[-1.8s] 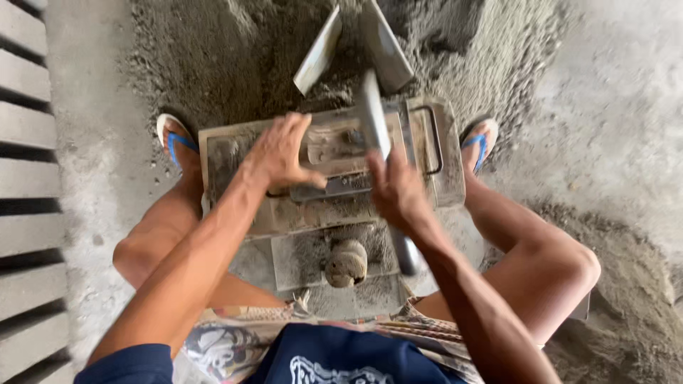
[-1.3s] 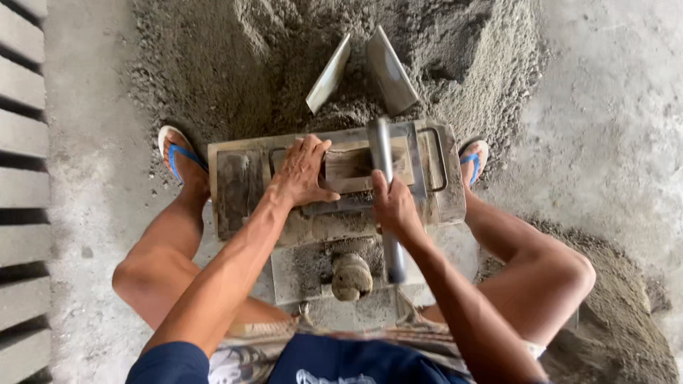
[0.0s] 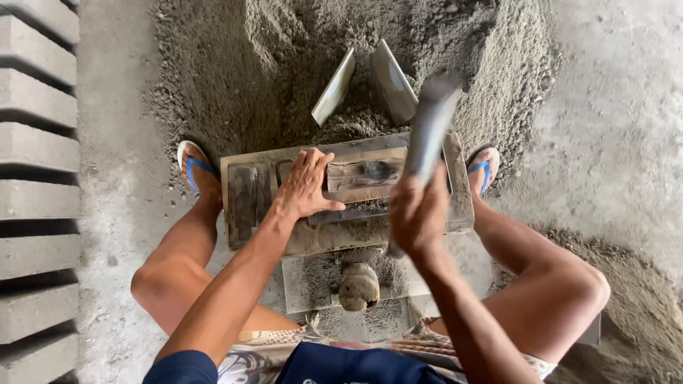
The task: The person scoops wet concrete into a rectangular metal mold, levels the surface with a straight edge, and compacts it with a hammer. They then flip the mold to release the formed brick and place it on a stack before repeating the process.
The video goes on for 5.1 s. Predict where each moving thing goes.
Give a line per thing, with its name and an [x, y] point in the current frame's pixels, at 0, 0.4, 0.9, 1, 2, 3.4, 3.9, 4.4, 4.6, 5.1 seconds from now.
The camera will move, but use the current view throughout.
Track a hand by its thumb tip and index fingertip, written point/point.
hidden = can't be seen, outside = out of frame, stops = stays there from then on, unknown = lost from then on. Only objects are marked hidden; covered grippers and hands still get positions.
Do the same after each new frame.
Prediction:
steel pipe: [422, 160] [404, 167] [450, 196] [443, 179] [436, 181] stops
light wooden press plate with handle: [357, 174] [355, 174] [365, 169] [366, 167] [161, 186] hidden hidden hidden hidden hidden
flat metal scraper: [590, 331] [590, 331] [590, 331] [590, 331] [590, 331] [590, 331] [590, 331] [610, 349] [507, 329] [503, 333]
left hand: [346, 204]/[330, 152] [343, 205]/[329, 153] [386, 192]/[378, 151] [388, 187]/[376, 155] [183, 194]/[151, 173] [315, 164]/[313, 146] [646, 254]/[658, 235] [596, 297]/[580, 291] [605, 301]/[587, 296] [630, 310]/[613, 299]
right hand: [392, 177]/[403, 174] [394, 181]/[393, 176] [444, 164]/[443, 191] [455, 173]/[451, 186] [179, 177]/[187, 179] [354, 132]/[368, 112] [599, 267]/[597, 269] [575, 352]/[583, 357] [490, 328]/[484, 338] [491, 323]/[481, 328]

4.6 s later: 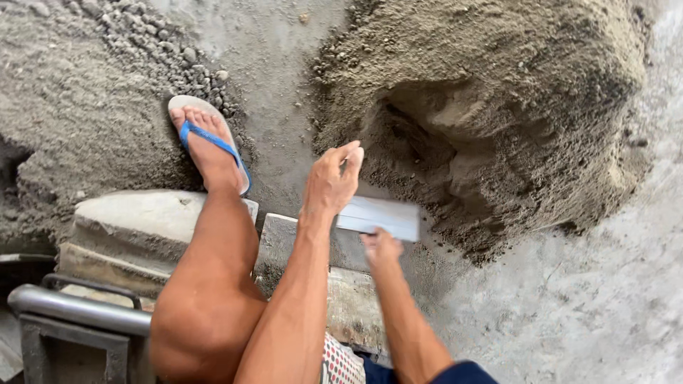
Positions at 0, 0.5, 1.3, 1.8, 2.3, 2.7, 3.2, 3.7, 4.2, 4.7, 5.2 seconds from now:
flat metal scraper: [378, 219] [400, 196] outside outside outside outside outside outside outside outside outside
left hand: [356, 148]/[358, 143] [372, 137]/[366, 126] outside outside outside outside outside outside outside outside outside
right hand: [378, 221]/[392, 222] [392, 188]/[397, 193] [47, 318]/[40, 292] [88, 374]/[93, 344] outside outside [10, 336]/outside [26, 358]/[19, 332] outside [74, 353]/[84, 321] [24, 348]/[34, 313]

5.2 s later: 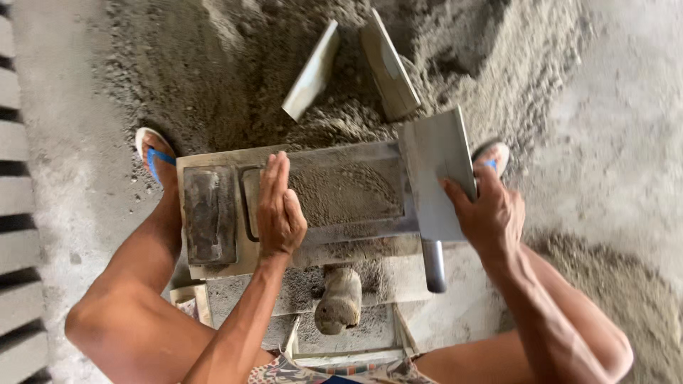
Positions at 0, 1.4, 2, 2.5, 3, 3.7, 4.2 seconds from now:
steel pipe: [432, 254] [432, 254] [432, 254] [432, 254] [432, 254] [432, 254] [434, 205]
dark metal press lid with handle: [210, 215] [210, 215] [210, 215] [210, 215] [210, 215] [214, 208] [288, 196]
flat metal scraper: [440, 174] [439, 178] [592, 198] [629, 326] [603, 333] stops
left hand: [288, 187]/[289, 153] [267, 204]/[272, 164] [479, 179]/[492, 139] [633, 274]/[625, 267] [478, 185]/[480, 178] [233, 197]/[194, 208] [303, 204]/[274, 181]
right hand: [434, 169]/[462, 167] [436, 183]/[464, 163] [582, 222]/[614, 186] [635, 330]/[648, 308] [555, 204]/[550, 217] [343, 210]/[339, 191] [453, 201]/[438, 211]

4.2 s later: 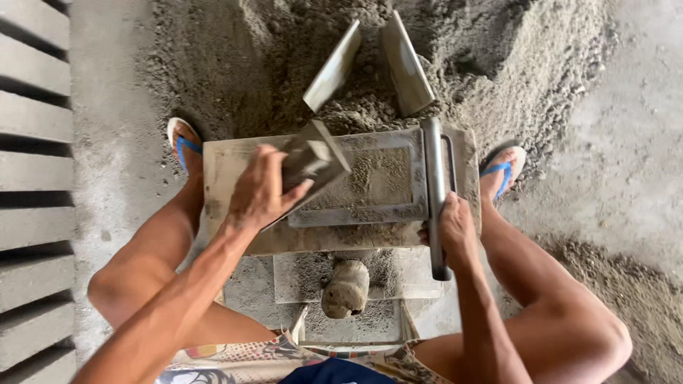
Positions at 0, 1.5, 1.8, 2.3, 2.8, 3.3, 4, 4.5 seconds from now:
steel pipe: [437, 198] [380, 194] [358, 206] [366, 206] [372, 224] [379, 203] [370, 222] [369, 203]
dark metal press lid with handle: [296, 176] [346, 176] [338, 181] [339, 190] [344, 180] [343, 189] [349, 179] [344, 183]
left hand: [309, 184]/[284, 162] [346, 213]/[327, 151] [335, 216]/[320, 156] stops
right hand: [454, 194]/[440, 205] [360, 194]/[369, 193] [343, 185]/[349, 203] [349, 197]/[354, 211] [351, 197]/[357, 220] [359, 212]/[359, 213] [345, 195]/[356, 219] [356, 196]/[358, 210]

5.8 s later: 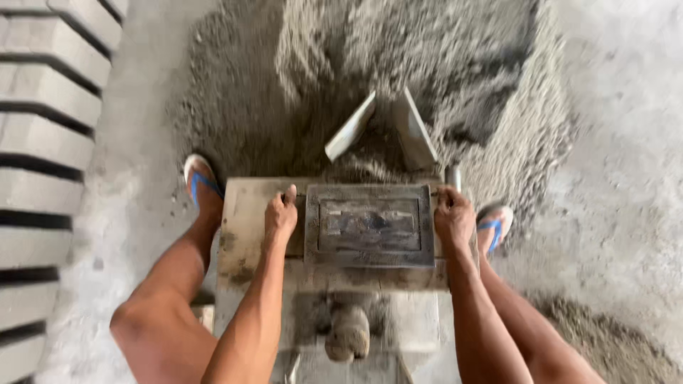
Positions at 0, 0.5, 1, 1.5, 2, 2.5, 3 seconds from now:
rectangular metal mold with handles: [369, 225] [363, 198] [360, 347] [364, 322] stops
dark metal press lid with handle: [369, 224] [363, 196] [358, 352] outside [352, 353] [357, 341] [299, 266]
formed concrete brick: hidden hidden [365, 301] [368, 344] [360, 337] stops
left hand: [290, 190]/[288, 203] [290, 174]/[280, 188] [292, 270]/[287, 287] [300, 306]/[299, 311] [294, 299]/[291, 316] [378, 381]/[377, 338] [319, 280]/[295, 258]
right hand: [443, 194]/[439, 194] [426, 154]/[422, 157] [455, 325]/[448, 325] [437, 308]/[434, 320] [446, 317]/[441, 306] outside/[436, 346] [327, 279]/[327, 238]

